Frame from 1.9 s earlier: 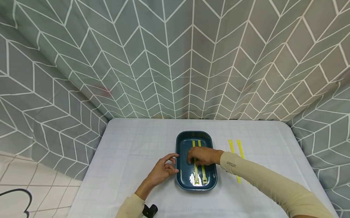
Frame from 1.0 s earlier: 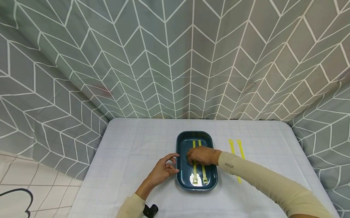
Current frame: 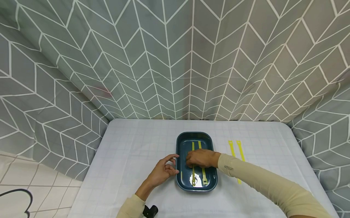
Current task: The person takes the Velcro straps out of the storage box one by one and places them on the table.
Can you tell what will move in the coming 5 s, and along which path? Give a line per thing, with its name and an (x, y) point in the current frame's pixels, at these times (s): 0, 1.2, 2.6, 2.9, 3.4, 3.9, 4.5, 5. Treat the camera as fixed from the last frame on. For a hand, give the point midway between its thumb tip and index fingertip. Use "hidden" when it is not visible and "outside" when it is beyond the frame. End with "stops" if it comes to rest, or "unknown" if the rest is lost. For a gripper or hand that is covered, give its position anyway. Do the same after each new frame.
yellow Velcro strap: (194, 164) (186, 151) (205, 137) (209, 139) (218, 142) (225, 151) (227, 159) (226, 160)
right hand: (191, 170) (183, 153) (203, 133) (209, 135) (218, 138) (225, 146) (226, 155) (226, 157)

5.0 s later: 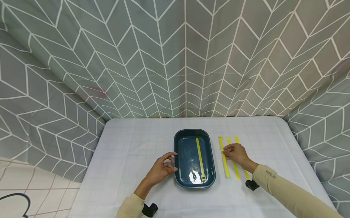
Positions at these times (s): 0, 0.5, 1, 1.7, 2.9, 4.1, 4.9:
right hand: (224, 153) (225, 153) (226, 154) (225, 151) (207, 135) (196, 161) (198, 167)

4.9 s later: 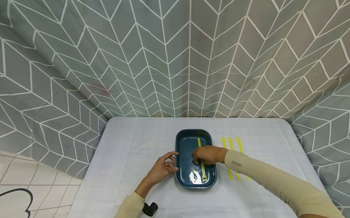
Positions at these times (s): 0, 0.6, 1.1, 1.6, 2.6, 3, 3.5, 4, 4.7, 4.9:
yellow Velcro strap: (202, 160) (202, 160) (202, 160) (199, 163) (193, 154) (192, 151) (194, 149) (196, 146) (203, 143) (205, 143)
right hand: (199, 167) (200, 168) (200, 167) (198, 167) (190, 159) (187, 152) (189, 142) (192, 138) (202, 135) (204, 134)

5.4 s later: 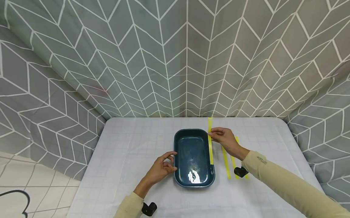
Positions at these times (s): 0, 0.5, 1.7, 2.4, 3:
yellow Velcro strap: (210, 141) (215, 146) (217, 157) stops
right hand: (209, 134) (215, 138) (217, 151) stops

